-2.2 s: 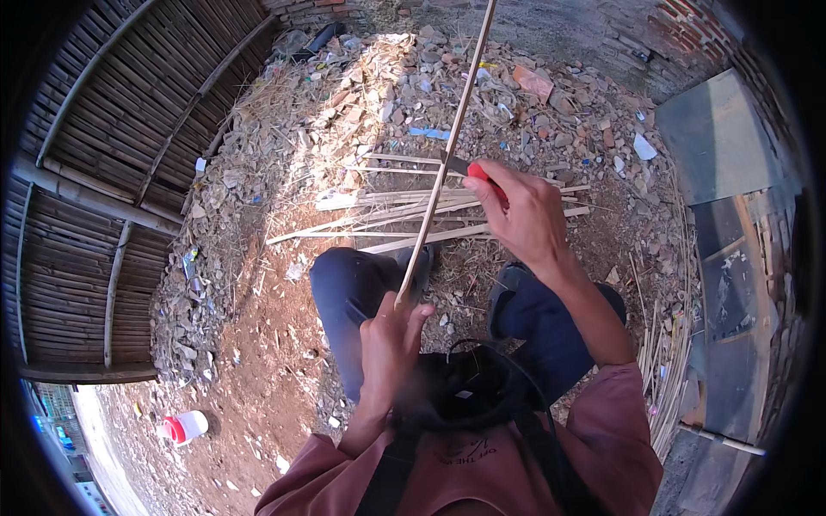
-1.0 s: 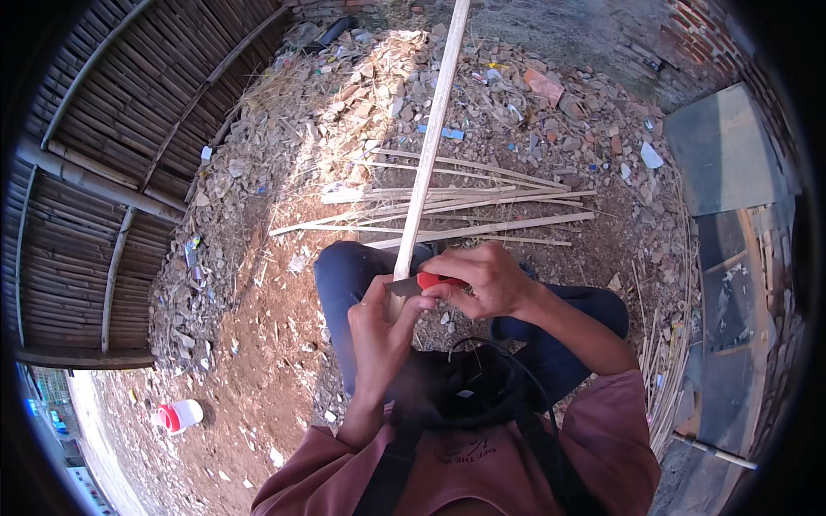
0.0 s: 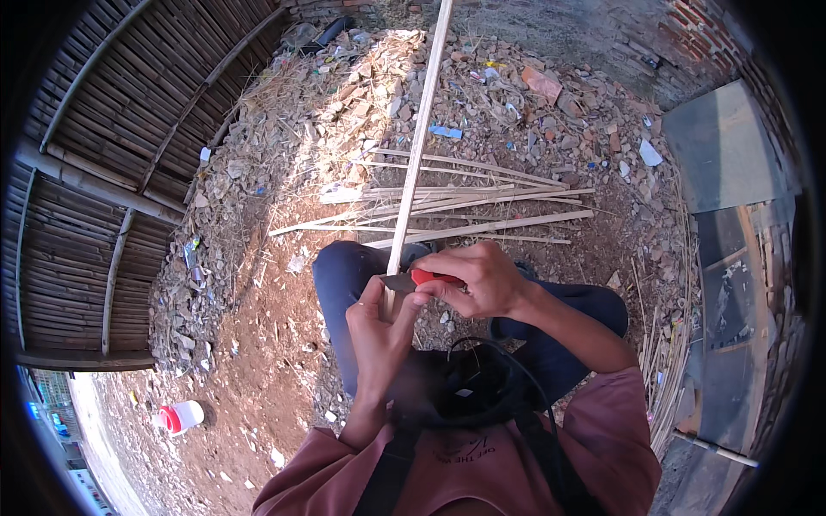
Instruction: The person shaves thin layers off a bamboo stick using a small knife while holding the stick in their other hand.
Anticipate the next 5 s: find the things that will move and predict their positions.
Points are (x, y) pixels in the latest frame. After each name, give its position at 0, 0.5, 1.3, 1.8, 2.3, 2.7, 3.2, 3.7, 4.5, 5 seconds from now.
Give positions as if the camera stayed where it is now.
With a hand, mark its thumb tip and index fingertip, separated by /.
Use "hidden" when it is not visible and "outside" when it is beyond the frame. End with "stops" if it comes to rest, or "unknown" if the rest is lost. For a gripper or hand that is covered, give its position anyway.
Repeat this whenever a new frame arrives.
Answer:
long bamboo stick: (417, 144) (424, 144) (428, 142) (440, 141) (437, 141) (442, 142) (436, 141) (442, 140) (447, 142) (486, 178)
red utility knife: (423, 276) (420, 273) (425, 264) (522, 158) (499, 180) (438, 265) (430, 270) (428, 266) (437, 248) (548, 118)
left hand: (421, 287)/(410, 288) (416, 285)/(406, 285) (419, 276)/(402, 299) (415, 282)/(407, 285) (424, 280)/(411, 281) (439, 293)/(414, 288) (434, 283)/(418, 272) (428, 274)/(419, 270) (431, 273)/(414, 288) (431, 323)/(412, 341)
right hand: (421, 290)/(418, 271) (419, 288)/(419, 268) (419, 277)/(426, 254) (507, 161)/(510, 150) (492, 189)/(492, 181) (431, 284)/(432, 258) (428, 287)/(428, 260) (421, 279)/(430, 264) (431, 257)/(439, 239) (534, 120)/(539, 112)

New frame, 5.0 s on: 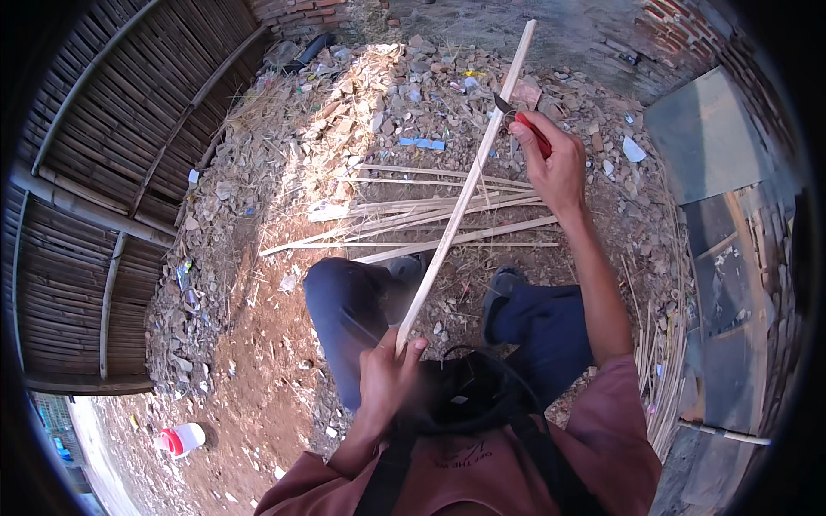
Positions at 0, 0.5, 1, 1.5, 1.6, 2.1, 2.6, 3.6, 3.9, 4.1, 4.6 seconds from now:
long bamboo stick: (469, 187) (448, 240) (504, 155) (498, 148) (483, 149) (463, 147) (458, 148) (465, 147) (457, 147) stops
red utility knife: (525, 124) (570, 135) (520, 210) (485, 237) (466, 259) (446, 291) (444, 290) (443, 275) (442, 271) stops
left hand: (423, 333)/(405, 351) (400, 328)/(395, 343) (430, 313)/(423, 326) (460, 311)/(428, 302) (463, 308)/(428, 297) (452, 311)/(427, 292) (451, 303)/(430, 289) (441, 288)/(425, 290) (429, 287)/(416, 302) (425, 291)/(414, 303) (422, 294)/(409, 302)
right hand: (511, 127)/(517, 119) (558, 126)/(550, 126) (484, 213)/(469, 205) (482, 240)/(472, 223) (453, 279)/(458, 255) (438, 308)/(443, 283) (437, 305)/(436, 282) (435, 284)/(444, 266) (431, 283)/(444, 267) (430, 283)/(444, 271) (430, 279)/(442, 263)

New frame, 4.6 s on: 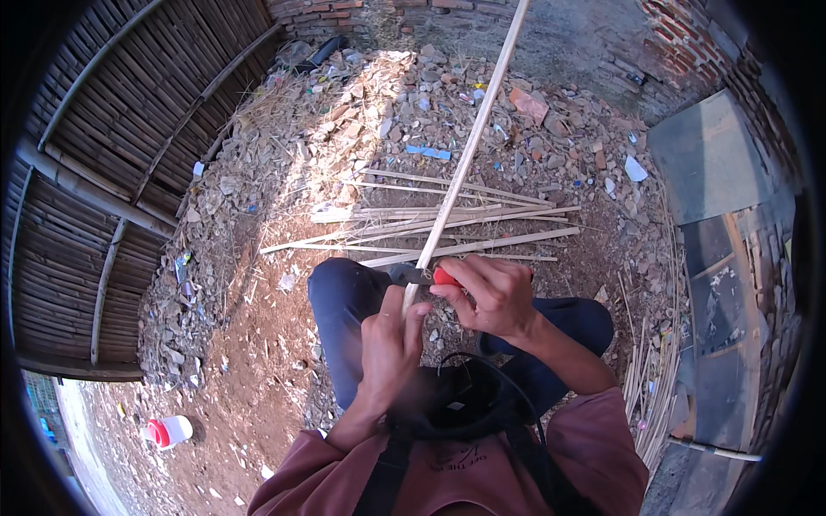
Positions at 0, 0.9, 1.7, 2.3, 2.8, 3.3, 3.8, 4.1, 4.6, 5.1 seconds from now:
long bamboo stick: (469, 155) (462, 161) (455, 218) (447, 178) (493, 186) (480, 158) (451, 152) stops
red utility knife: (444, 275) (455, 247) (582, 101) (536, 176) (517, 201) (521, 193) (439, 285) (439, 287) (438, 284) (438, 276)
left hand: (425, 298)/(412, 306) (417, 316)/(406, 328) (405, 358)/(397, 369) (393, 321)/(392, 335) (435, 312)/(417, 309) (444, 299)/(417, 288) (446, 303)/(403, 280) (445, 306)/(406, 281) (447, 299)/(406, 285) (441, 290)/(398, 286)
right hand: (434, 284)/(447, 269) (446, 255)/(455, 240) (568, 88)/(572, 93) (525, 147)/(500, 154) (497, 180)/(477, 183) (530, 187)/(506, 187) (432, 306)/(431, 278) (433, 306)/(429, 280) (434, 301)/(430, 277) (429, 292)/(433, 270)

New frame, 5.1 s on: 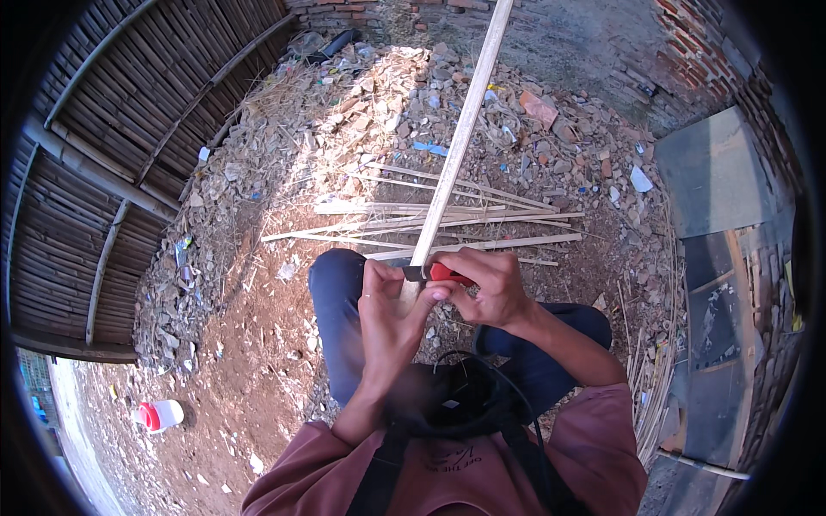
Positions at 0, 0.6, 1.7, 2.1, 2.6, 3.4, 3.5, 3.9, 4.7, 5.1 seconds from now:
long bamboo stick: (457, 148) (465, 153) (471, 240) (482, 248) (418, 190) (457, 155) (453, 155) (454, 154) (446, 157) (443, 156)
red utility knife: (440, 272) (468, 234) (557, 136) (586, 136) (573, 146) (447, 276) (441, 285) (438, 288) (435, 279) (435, 274)
left hand: (442, 286)/(399, 280) (438, 287)/(400, 289) (409, 373)/(381, 369) (395, 383)/(370, 381) (371, 323)/(364, 332) (438, 306)/(390, 278) (443, 307)/(395, 279) (442, 307)/(400, 280) (427, 290)/(390, 285) (425, 288)/(392, 285)
right hand: (431, 288)/(435, 266) (448, 253)/(454, 234) (545, 133)/(548, 126) (572, 126)/(569, 125) (567, 136)/(556, 145) (436, 296)/(444, 271) (431, 304)/(438, 278) (430, 308)/(434, 286) (424, 292)/(433, 274) (426, 286)/(435, 267)

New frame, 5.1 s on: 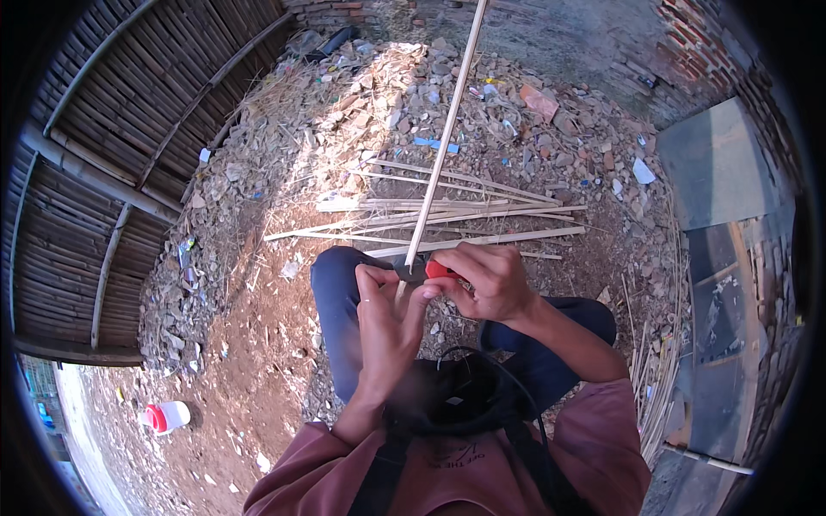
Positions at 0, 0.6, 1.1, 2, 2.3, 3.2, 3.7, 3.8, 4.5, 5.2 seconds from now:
long bamboo stick: (443, 151) (439, 150) (467, 159) (481, 223) (428, 194) (505, 161) (481, 154) (460, 153) (454, 153) (447, 154)
red utility knife: (438, 270) (435, 265) (487, 188) (590, 94) (611, 102) (516, 206) (453, 281) (446, 286) stops
left hand: (427, 284)/(394, 281) (425, 278)/(396, 282) (436, 307)/(406, 307) (412, 353)/(391, 351) (384, 317)/(382, 336) (438, 313)/(437, 309) (445, 311)/(425, 293) (444, 308)/(422, 289) (435, 297)/(424, 287) (436, 295)/(421, 278)
right hand: (428, 282)/(437, 263) (430, 275)/(438, 259) (478, 195)/(488, 182) (580, 82)/(581, 85) (595, 87)/(596, 95) (472, 223)/(464, 208) (441, 303)/(453, 273) (435, 307)/(445, 277) (435, 300)/(440, 276) (434, 299)/(437, 275)

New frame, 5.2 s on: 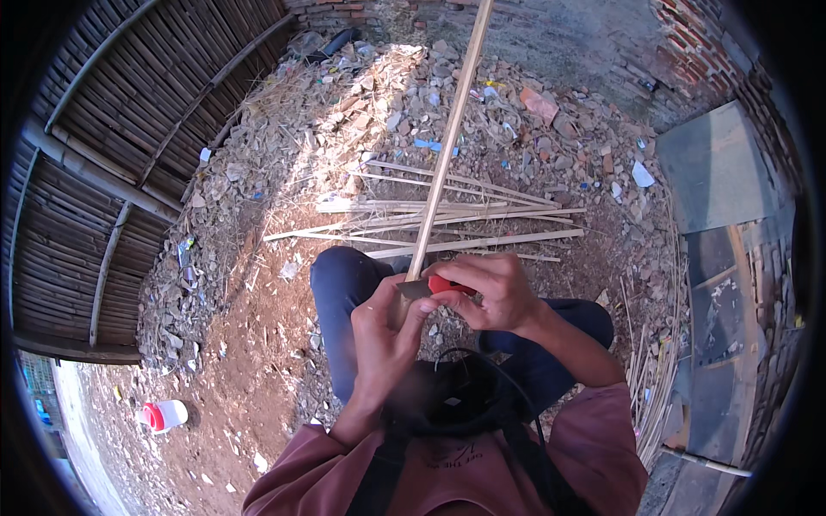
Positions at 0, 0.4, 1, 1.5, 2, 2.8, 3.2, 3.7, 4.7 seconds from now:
long bamboo stick: (445, 155) (445, 152) (440, 151) (440, 152) (440, 152) (442, 145) (461, 155) (411, 143) (434, 143)
red utility knife: (439, 284) (437, 279) (434, 276) (432, 273) (435, 267) (434, 257) (531, 158) (523, 185) (430, 269)
left hand: (433, 296)/(419, 278) (429, 288)/(414, 278) (433, 294)/(417, 277) (428, 285)/(416, 289) (425, 280)/(410, 291) (425, 271)/(414, 284) (425, 299)/(409, 316) (416, 286)/(407, 279) (425, 283)/(419, 280)
right hand: (432, 300)/(435, 275) (430, 291)/(433, 267) (427, 294)/(429, 268) (423, 294)/(429, 264) (422, 284)/(429, 249) (425, 270)/(430, 239) (519, 161)/(526, 147) (528, 186)/(523, 186) (425, 283)/(428, 259)

